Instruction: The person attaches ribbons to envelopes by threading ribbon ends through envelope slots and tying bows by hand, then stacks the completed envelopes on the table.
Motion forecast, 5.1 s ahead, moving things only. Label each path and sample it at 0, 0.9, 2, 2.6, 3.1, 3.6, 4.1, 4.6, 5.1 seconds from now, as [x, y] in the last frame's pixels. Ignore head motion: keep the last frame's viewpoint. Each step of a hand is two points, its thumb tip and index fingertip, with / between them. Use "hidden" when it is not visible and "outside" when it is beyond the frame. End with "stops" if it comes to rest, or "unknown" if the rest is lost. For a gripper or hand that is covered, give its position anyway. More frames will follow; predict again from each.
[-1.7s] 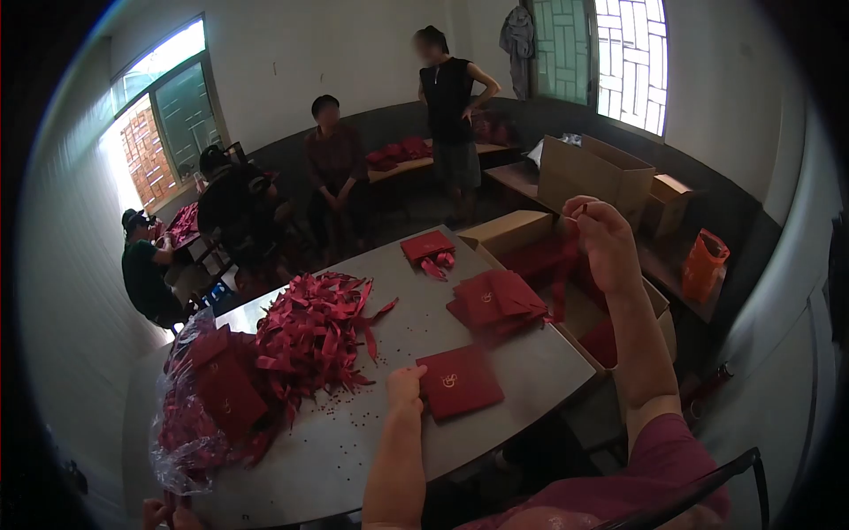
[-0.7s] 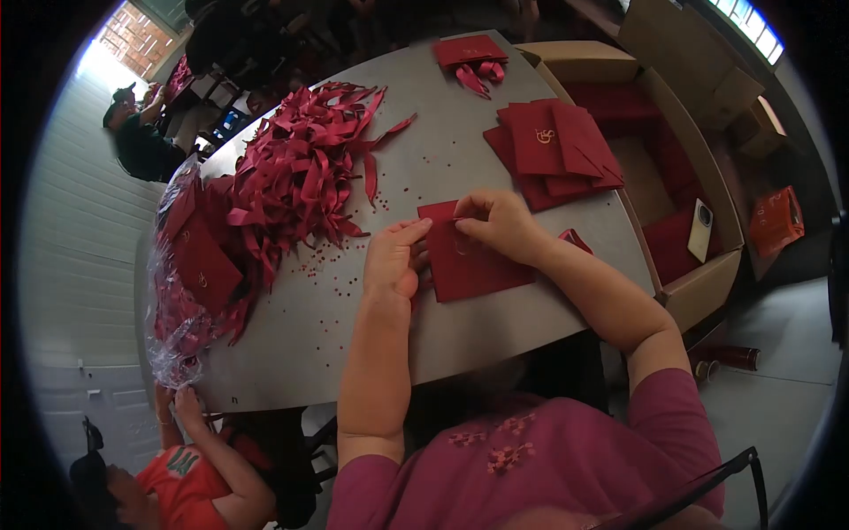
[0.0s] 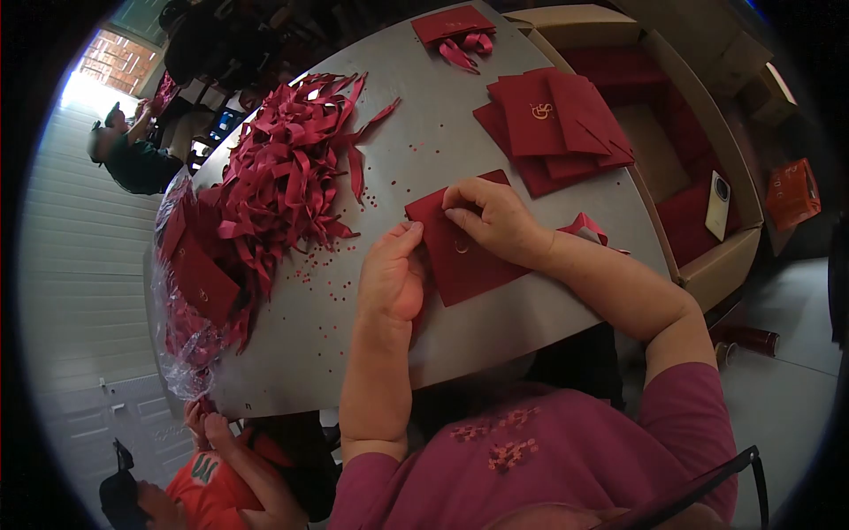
red paper envelope with gold logo: [468, 240] [466, 240] [487, 241] [485, 248] [497, 252] [499, 259] [467, 241] [463, 233] [463, 234]
red satin ribbon: [581, 225] [583, 226] [563, 214] [574, 206] [589, 220] [583, 217] [497, 222] [472, 205] [461, 205]
left hand: [417, 220]/[429, 214] [424, 219]/[422, 212] [432, 224]/[437, 218] [435, 221]/[445, 207] [441, 228]/[450, 221] [435, 248]/[437, 251] [391, 229]/[391, 230] [394, 223]/[392, 223] [375, 217]/[371, 213]
right hand: [455, 215]/[452, 206] [450, 218]/[445, 211] [452, 236]/[449, 230] [461, 215]/[459, 204] [457, 222]/[454, 213] [467, 259]/[442, 205] [576, 243]/[560, 221] [565, 129]/[550, 116] [456, 255]/[449, 249]

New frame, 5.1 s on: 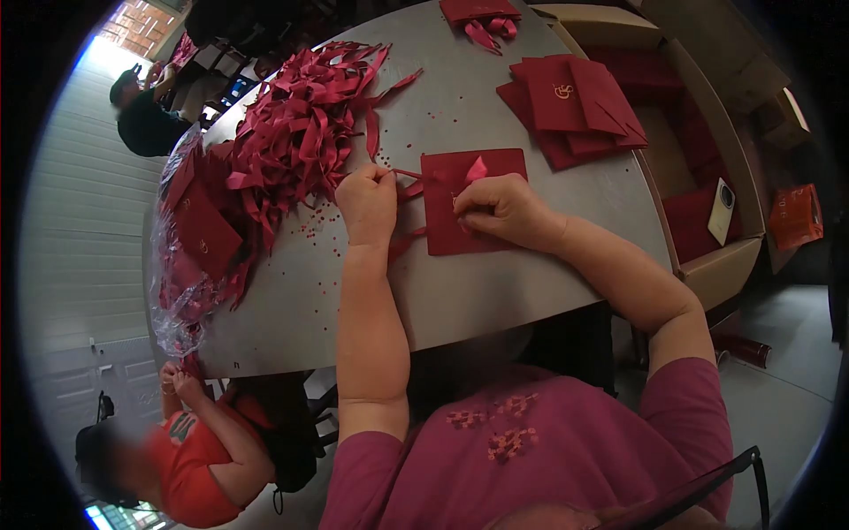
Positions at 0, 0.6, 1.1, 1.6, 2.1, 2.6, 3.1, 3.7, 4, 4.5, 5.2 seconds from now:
red paper envelope with gold logo: [474, 201] [480, 200] [491, 192] [484, 196] [480, 194] [497, 174] [484, 172] [457, 146] [456, 147] [447, 162] [460, 174]
red satin ribbon: [475, 171] [492, 156] [479, 157] [469, 161] [465, 162] [484, 163] [466, 161] [445, 143] [444, 140] [439, 144] [447, 156]
left hand: [388, 176]/[384, 172] [434, 217]/[426, 217] [440, 203]/[434, 187] [444, 218]/[445, 193] [440, 200]/[432, 195] [461, 215]/[451, 203] [455, 209]/[448, 202] [446, 197]/[437, 194] [441, 196]/[438, 182] [438, 206]/[447, 200] [435, 210]/[445, 202]
right hand: [466, 217]/[460, 210] [521, 117]/[512, 108] [478, 197]/[478, 189] [475, 202]/[475, 199] [473, 209]/[472, 202] [477, 215]/[482, 209] [459, 216]/[466, 213] [453, 201]/[457, 194] [458, 188]/[458, 183] [464, 151]/[463, 143] [479, 113]/[477, 116]

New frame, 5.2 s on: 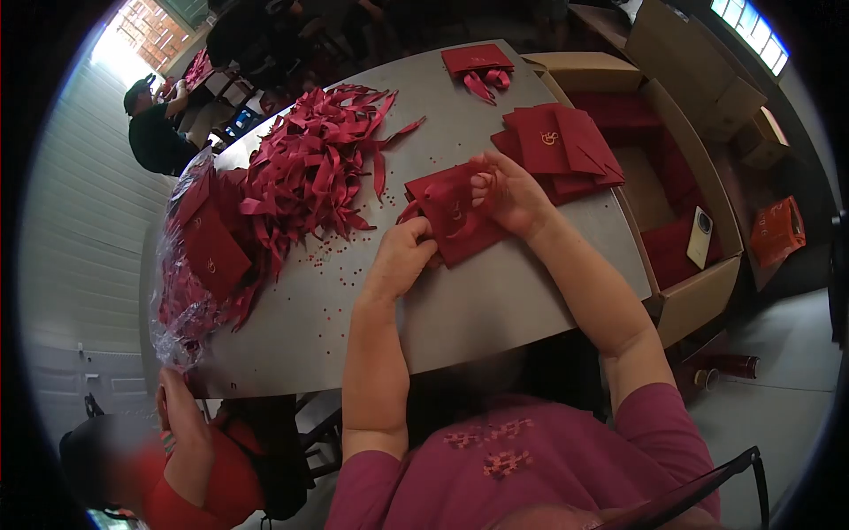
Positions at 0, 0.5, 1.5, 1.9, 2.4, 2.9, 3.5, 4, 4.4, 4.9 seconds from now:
red paper envelope with gold logo: [459, 212] [442, 221] [440, 220] [440, 220] [439, 220] [438, 225] [437, 227] [439, 233] [440, 230] [420, 188]
red satin ribbon: [448, 196] [432, 199] [425, 205] [424, 205] [425, 202] [420, 209] [410, 226] [401, 264] [410, 257] [405, 242]
left hand: [436, 244]/[445, 237] [412, 256]/[405, 253] [384, 243]/[381, 244] [388, 236]/[381, 232] [385, 228]/[385, 224] [394, 240]/[391, 238] [381, 253]/[381, 251] [349, 276]/[350, 273] [378, 226]/[365, 212] [387, 199]/[384, 192]
right hand: [477, 158]/[474, 161] [463, 180]/[455, 171] [453, 192]/[438, 177] [448, 196]/[435, 183] [455, 191]/[438, 182] [454, 185]/[440, 177] [457, 175]/[440, 183] [451, 179]/[439, 188] [459, 175]/[439, 186] [433, 235]/[424, 209]

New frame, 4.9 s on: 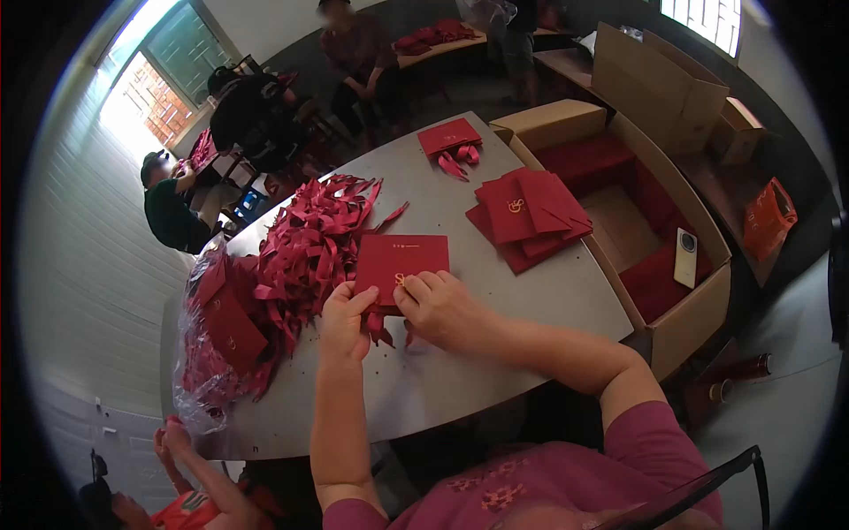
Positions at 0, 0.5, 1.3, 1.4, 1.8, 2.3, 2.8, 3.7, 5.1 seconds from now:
red paper envelope with gold logo: [403, 272] [418, 102] [444, 135] stops
red satin ribbon: [391, 321] [424, 131] [448, 160] stops
red paper envelope with gold logo: [528, 204] [528, 204] [526, 204] [529, 208] [515, 194] [447, 313] [451, 318] stops
red satin ribbon: [372, 258] [372, 258] [372, 258] [372, 258] [372, 258] [372, 258] [364, 270] [574, 321] [576, 316]
left hand: [374, 286]/[372, 279] [377, 286]/[383, 286] [393, 294]/[398, 295] [395, 294]/[400, 295] [395, 294]/[403, 295] [418, 309]/[400, 298] [413, 312]/[395, 299] [412, 306]/[395, 290] [398, 296]/[403, 294]
right hand: [414, 312]/[404, 292] [437, 110]/[423, 101] [525, 237]/[537, 189] [524, 243]/[539, 194] [528, 217]/[536, 187] [427, 295]/[421, 281] [362, 273]/[358, 271] [440, 283]/[441, 278] [428, 310]/[427, 302]

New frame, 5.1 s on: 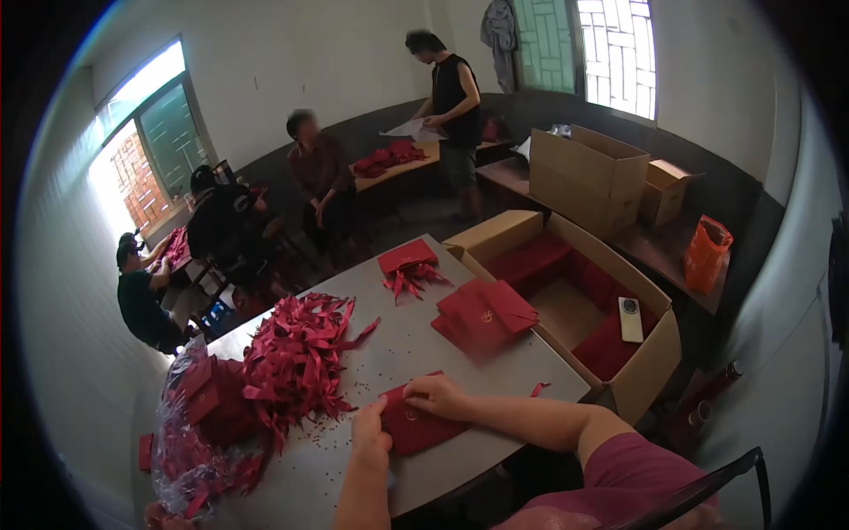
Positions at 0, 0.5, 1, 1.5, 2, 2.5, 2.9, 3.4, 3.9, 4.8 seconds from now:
red satin ribbon: [537, 390] [532, 389] [530, 387] [531, 386] [531, 385] [531, 386] [533, 387] [531, 387] [535, 392] [480, 410]
left hand: [380, 395]/[384, 394] [382, 393]/[392, 387] [384, 388]/[395, 383] [385, 388]/[393, 385] [392, 395]/[393, 386] [396, 399]/[390, 388] [379, 388]/[383, 388] [381, 392]/[382, 390] [391, 397]/[390, 394] [410, 404]/[412, 393]

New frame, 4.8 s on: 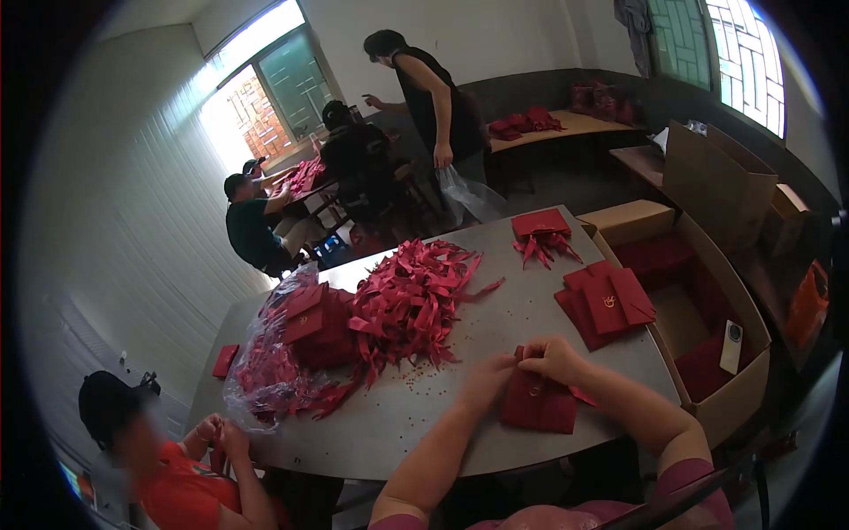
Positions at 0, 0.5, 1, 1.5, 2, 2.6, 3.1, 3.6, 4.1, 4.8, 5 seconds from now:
red paper envelope with gold logo: [539, 395] [541, 401] [533, 375] [532, 366] [532, 355] [528, 357] [525, 361] [526, 358] [530, 355] [532, 344] [521, 344]
red satin ribbon: [578, 394] [529, 365] [558, 363] [568, 332] [520, 336] [520, 343] [517, 343] [517, 343] [533, 338] [533, 338] [525, 335]
left hand: [515, 370]/[520, 360] [511, 375]/[517, 369] [491, 361]/[499, 355] [487, 358]/[495, 351] [484, 356]/[481, 343] [504, 371]/[499, 363] [507, 370]/[507, 363] [513, 375]/[512, 357] [504, 366]/[503, 362] stops
right hand: [521, 365]/[527, 365] [521, 386]/[529, 371] [603, 378]/[596, 365] [643, 312]/[634, 305] [537, 349]/[530, 340] [528, 372]/[523, 362] [529, 368]/[529, 363] [529, 368]/[528, 363] [528, 374]/[526, 368] [519, 378]/[517, 368] [520, 377]/[518, 366]

